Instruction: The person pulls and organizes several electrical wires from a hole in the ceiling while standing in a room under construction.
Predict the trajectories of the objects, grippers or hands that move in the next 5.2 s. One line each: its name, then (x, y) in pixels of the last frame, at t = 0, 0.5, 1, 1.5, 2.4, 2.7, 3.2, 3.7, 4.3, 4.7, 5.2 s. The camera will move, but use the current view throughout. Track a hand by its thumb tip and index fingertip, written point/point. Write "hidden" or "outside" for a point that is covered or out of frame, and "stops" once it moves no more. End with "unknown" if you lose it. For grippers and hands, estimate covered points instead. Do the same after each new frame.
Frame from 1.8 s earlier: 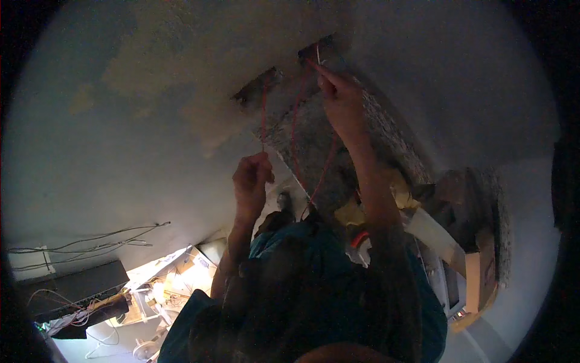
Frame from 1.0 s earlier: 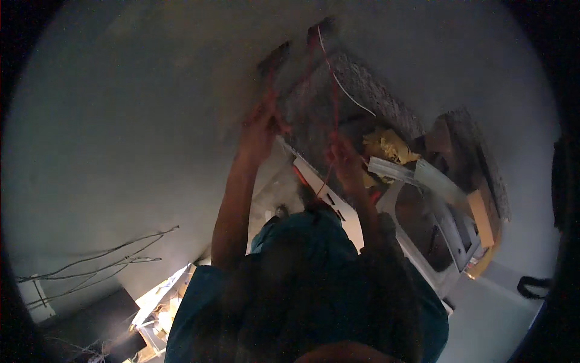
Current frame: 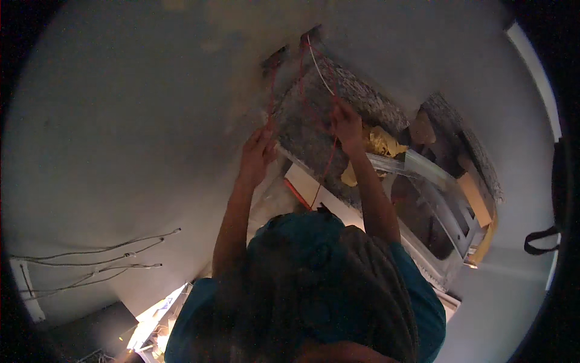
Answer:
red electrical wire: (313, 118) (300, 123) (292, 132) (294, 140) (303, 144) (303, 130) (280, 138) (278, 127) (278, 127) (278, 127) (271, 197)
left hand: (266, 132)/(272, 128) (271, 118)/(284, 121) (278, 103)/(277, 103) (273, 110)/(276, 114) (277, 115)/(281, 118) (275, 115)/(277, 118) (261, 112)/(261, 107) (262, 107)/(264, 108) (282, 110)/(286, 103) (260, 209)/(258, 202) (267, 230)/(289, 218)
right hand: (335, 110)/(334, 101) (331, 115)/(327, 107) (325, 133)/(320, 128) (312, 164)/(312, 159) (288, 200)/(290, 197) (294, 198)/(296, 195) (303, 228)/(307, 227) (295, 284)/(296, 285) (263, 295)/(262, 294) (270, 281)/(269, 281) (281, 266)/(282, 269)

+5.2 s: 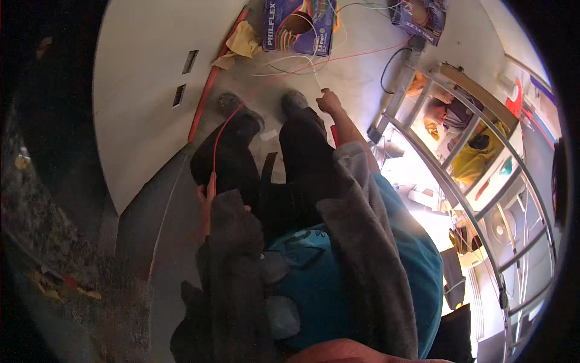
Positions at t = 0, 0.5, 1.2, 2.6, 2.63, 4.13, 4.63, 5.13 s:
red electrical wire: (215, 163) (220, 166) (120, 351) stops
long white electrical wire: (313, 71) (323, 114) (372, 148) (349, 261) (351, 264) (513, 292) (106, 345) (114, 337)
left hand: (244, 208)/(213, 173) (251, 218)/(220, 182) (273, 209)/(243, 176) outside outside (199, 274)/(181, 255) outside outside
right hand: (317, 98)/(324, 92) (328, 129)/(324, 130) (381, 166)/(374, 161) (340, 190)/(326, 181) (343, 190)/(329, 183) unknown

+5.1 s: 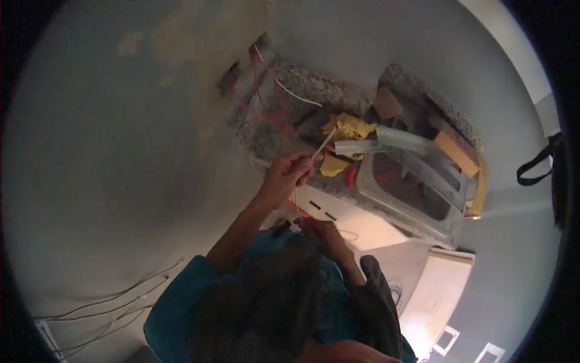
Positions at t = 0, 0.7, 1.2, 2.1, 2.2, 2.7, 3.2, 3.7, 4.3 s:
long white electrical wire: (308, 163) (315, 120) (284, 93) (277, 72) (278, 73) (280, 69) (271, 57) (273, 53) (268, 54)
left hand: (312, 163)/(320, 158) (284, 122)/(289, 117) (263, 98)/(257, 90) (255, 77)/(251, 73) (258, 77)/(255, 72) (263, 74)/(261, 73) (257, 70)/(248, 65) (258, 82)/(234, 76) (257, 82)/(231, 75)
right hand: (306, 228)/(300, 221) (334, 133)/(328, 125) (304, 94)/(297, 88) (304, 80)/(298, 75) (305, 80)/(298, 74) (301, 81)/(296, 73) (296, 74)/(291, 68) (293, 66)/(289, 59) (283, 61)/(279, 61)

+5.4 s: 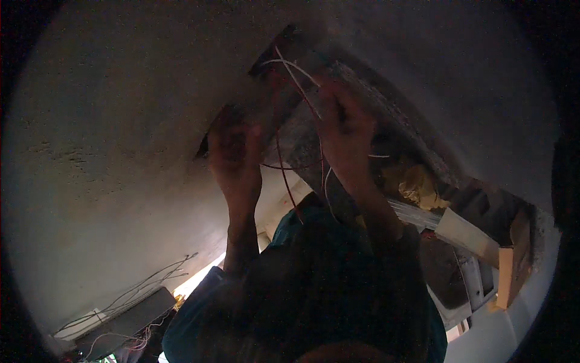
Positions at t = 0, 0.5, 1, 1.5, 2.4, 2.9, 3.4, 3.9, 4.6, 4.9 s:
long white electrical wire: (301, 70) (302, 66) (302, 67) (300, 67) (284, 84) (288, 77) (278, 63) (284, 62) (347, 139) (332, 153)
left hand: (258, 130)/(230, 112) (259, 131)/(231, 112) (261, 132)/(229, 111) (260, 134)/(228, 113) (264, 138)/(235, 116) (267, 135)/(231, 112) (275, 133)/(242, 111) (280, 129)/(239, 103) (272, 137)/(255, 128) (278, 138)/(263, 127)
right hand: (325, 97)/(321, 83) (328, 93)/(324, 81) (328, 95)/(323, 83) (327, 93)/(321, 80) (310, 105)/(305, 95) (306, 89)/(296, 78) (306, 75)/(283, 62) (290, 63)/(280, 58) (302, 60)/(292, 54) (277, 69)/(266, 56)

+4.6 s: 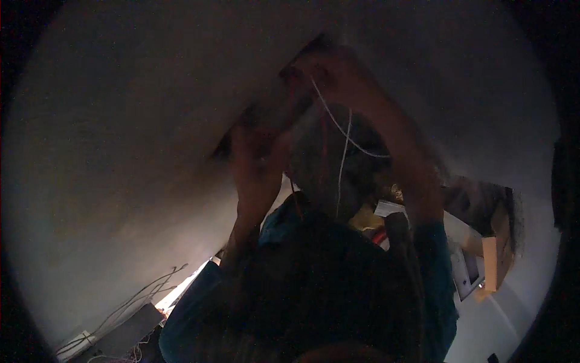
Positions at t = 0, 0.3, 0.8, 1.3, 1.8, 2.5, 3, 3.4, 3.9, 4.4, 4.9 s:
long white electrical wire: (346, 145) (343, 158) (337, 155) (345, 159) (337, 155) (342, 153) (337, 167) (334, 163) (337, 161) (345, 161) (348, 161)
left hand: (286, 141)/(269, 131) (290, 142)/(275, 130) (286, 138)/(252, 117) (299, 137)/(255, 100) (271, 128)/(250, 102) (266, 117)/(258, 103) (250, 108)/(248, 104) (270, 113)/(262, 99) (266, 119)/(253, 103) (280, 121)/(266, 98) (284, 122)/(261, 98)
right hand: (310, 69)/(299, 62) (298, 75)/(289, 61) (302, 70)/(295, 65) (312, 72)/(302, 66) (301, 68)/(293, 56) (307, 74)/(295, 60) (292, 79)/(289, 61) (313, 71)/(302, 60) (306, 74)/(297, 62) (334, 69)/(327, 59) (317, 61)/(306, 52)

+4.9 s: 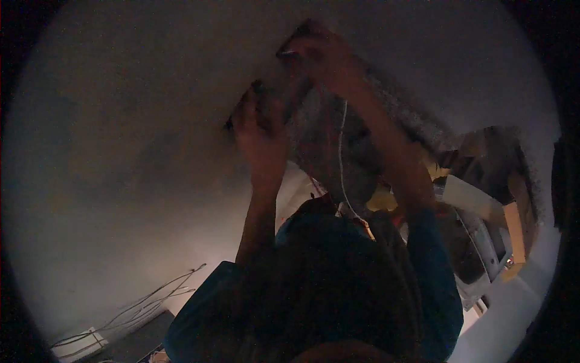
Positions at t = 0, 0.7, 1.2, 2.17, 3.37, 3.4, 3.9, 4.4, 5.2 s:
long white electrical wire: (342, 134) (341, 128) (331, 124) (331, 125) (344, 121) (344, 120) (346, 121) (340, 124) (343, 117)
left hand: (278, 104)/(256, 87) (274, 110)/(251, 92) (286, 110)/(261, 92) (270, 107)/(253, 89) (260, 95)/(251, 83) (260, 96)/(252, 84) (254, 101)/(248, 89) (253, 100)/(250, 92) (255, 91)/(258, 89)
right hand: (298, 53)/(288, 47) (294, 50)/(286, 51) (304, 53)/(302, 53) (292, 61)/(286, 58) (293, 55)/(283, 53) (294, 55)/(284, 53) (283, 59)/(281, 55) (288, 59)/(287, 53) (314, 62)/(301, 46)

